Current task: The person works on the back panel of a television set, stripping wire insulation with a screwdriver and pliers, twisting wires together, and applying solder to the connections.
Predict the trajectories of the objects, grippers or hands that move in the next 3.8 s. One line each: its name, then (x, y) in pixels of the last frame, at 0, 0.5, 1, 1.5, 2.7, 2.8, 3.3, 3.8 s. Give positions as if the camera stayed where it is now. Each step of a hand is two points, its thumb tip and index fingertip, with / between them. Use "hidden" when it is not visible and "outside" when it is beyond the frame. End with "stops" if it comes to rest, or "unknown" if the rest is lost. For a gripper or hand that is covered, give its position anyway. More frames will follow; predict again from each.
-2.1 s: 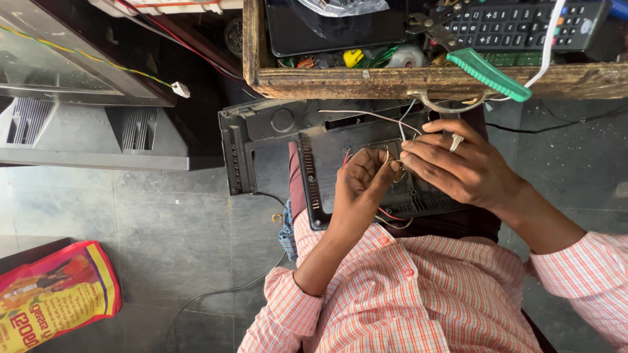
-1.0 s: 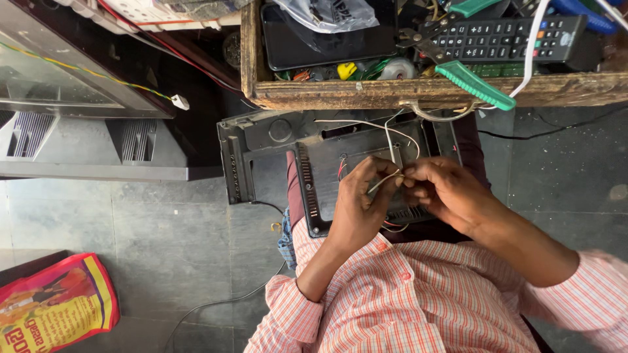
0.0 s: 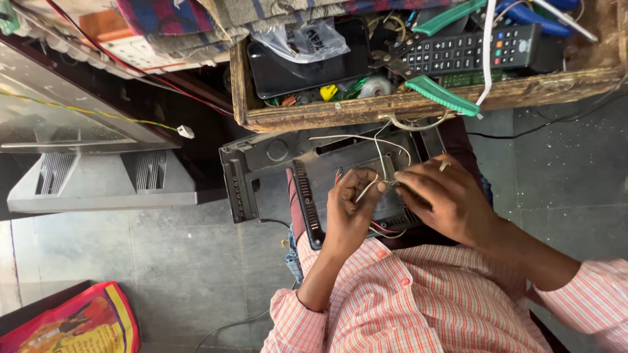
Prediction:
left hand: (383, 185)/(380, 181) (388, 187)/(384, 184) (388, 187)/(387, 184) (392, 198)/(388, 180) (390, 190)/(391, 190) (391, 193)/(390, 191) stops
right hand: (402, 192)/(401, 175) (409, 181)/(407, 189) (400, 195)/(399, 184) (405, 187)/(402, 176) (396, 201)/(397, 174) (403, 197)/(401, 173) (402, 198)/(400, 188) (401, 193)/(400, 187)

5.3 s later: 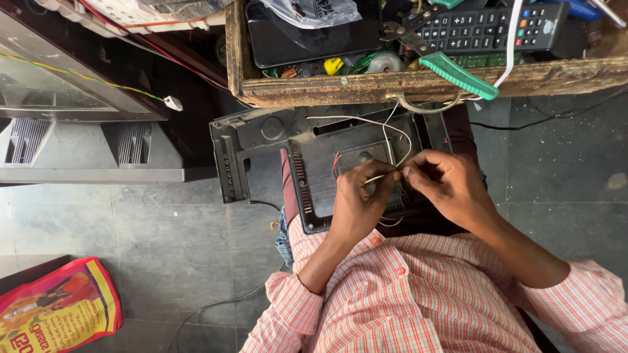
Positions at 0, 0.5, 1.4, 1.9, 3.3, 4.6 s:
bunch of thin white and red wires: (397, 169) (395, 168) (396, 170) (399, 170) (398, 170) (410, 166)
left hand: (394, 175)/(394, 170) (393, 179)/(393, 173) (393, 180)/(393, 173) (395, 181)/(397, 175) (398, 180)/(399, 173) (355, 181)/(361, 172)
right hand: (409, 175)/(405, 176) (427, 175)/(409, 161) (412, 186)/(412, 168) (414, 177)/(407, 181) (421, 183)/(418, 177) (455, 176)/(460, 177)

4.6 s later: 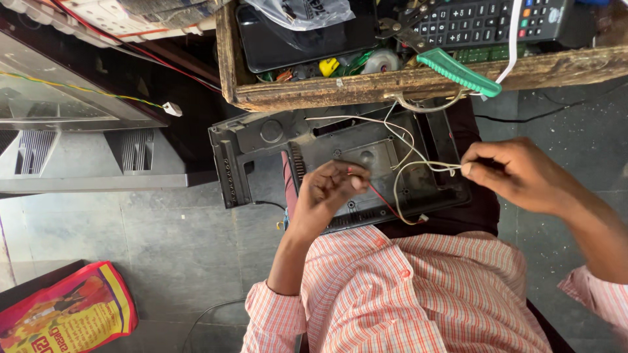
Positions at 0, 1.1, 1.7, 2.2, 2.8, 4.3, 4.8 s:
bunch of thin white and red wires: (412, 164) (390, 169) (375, 160) (369, 168) (368, 171) (366, 166) (367, 164)
left hand: (355, 181)/(361, 172) (359, 179)/(361, 181) (362, 164)/(364, 162) (354, 164)/(358, 162) (348, 169)/(353, 170) (367, 174)/(367, 165) (365, 168)/(366, 162)
right hand: (459, 172)/(465, 173) (390, 173)/(389, 165) (387, 148)/(383, 151) (386, 175)/(381, 166) (382, 188)/(376, 177) (382, 172)/(372, 162) (381, 168)/(380, 159)

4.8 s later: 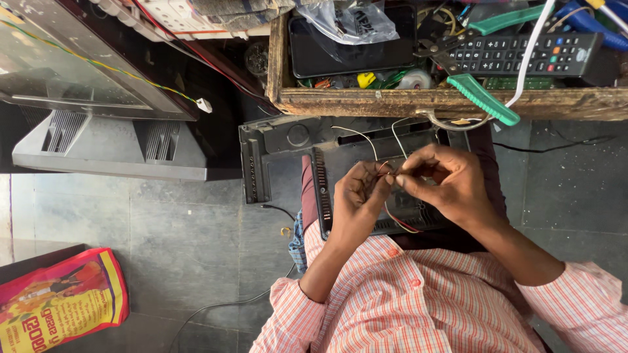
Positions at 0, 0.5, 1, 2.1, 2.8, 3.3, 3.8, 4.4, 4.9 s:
left hand: (389, 178)/(390, 173) (389, 178)/(392, 175) (387, 177)/(393, 176) (391, 181)/(392, 175) (392, 181)/(393, 174) (395, 181)/(396, 175) (398, 183)/(397, 180) (396, 181)/(396, 180) (400, 182)/(400, 184)
right hand: (404, 180)/(404, 171) (410, 180)/(408, 168) (401, 184)/(397, 171) (406, 183)/(400, 193) (412, 176)/(411, 185) (409, 178)/(404, 190) (409, 185)/(412, 186) (408, 188)/(407, 180) (417, 187)/(420, 178)

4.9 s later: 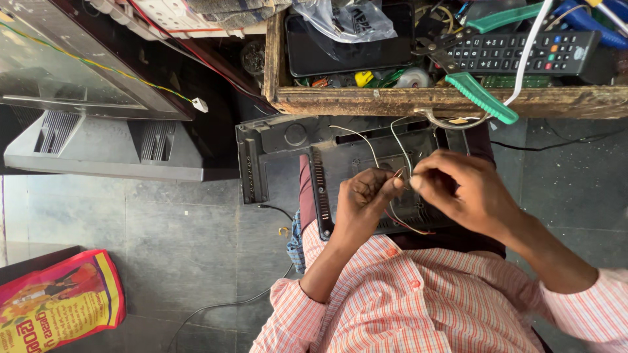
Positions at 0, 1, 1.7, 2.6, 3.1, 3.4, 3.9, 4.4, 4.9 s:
left hand: (399, 181)/(398, 183) (404, 191)/(403, 187) (403, 201)/(406, 190) (403, 204)/(406, 194) (404, 205)/(405, 195) (399, 203)/(403, 192) (403, 203)/(404, 192) (405, 201)/(407, 191) (403, 192)/(405, 187)
right hand: (416, 185)/(419, 176) (419, 192)/(414, 179) (419, 191)/(418, 199) (422, 192)/(419, 212) (419, 208)/(421, 204) (428, 199)/(421, 209) (420, 190)/(418, 207) (419, 203)/(422, 202) (423, 202)/(421, 185)

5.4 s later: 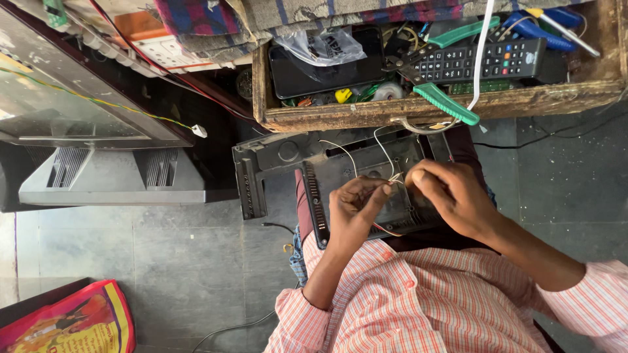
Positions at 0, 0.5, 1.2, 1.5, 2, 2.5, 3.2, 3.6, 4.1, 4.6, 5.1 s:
bunch of thin white and red wires: (394, 180) (388, 182) (391, 184) (391, 184) (387, 180) (384, 174) (384, 173) (367, 175) (366, 175) (375, 175) (377, 179)
left hand: (388, 190)/(390, 186) (384, 188)/(386, 185) (385, 189)/(388, 186) (388, 190)/(391, 186) (380, 182)/(383, 183) (378, 180)/(381, 178) (379, 177)/(381, 170) (366, 178)/(365, 173) (361, 176)/(363, 176) (375, 181)/(376, 178) (375, 185)/(376, 183)
right hand: (412, 180)/(410, 191) (397, 188)/(397, 178) (401, 184)/(393, 179) (398, 185)/(396, 180) (409, 171)/(401, 159) (400, 184)/(396, 169) (400, 167)/(397, 159) (384, 174)/(379, 165) (383, 173)/(380, 159) (384, 181)/(385, 169) (393, 174)/(387, 166)

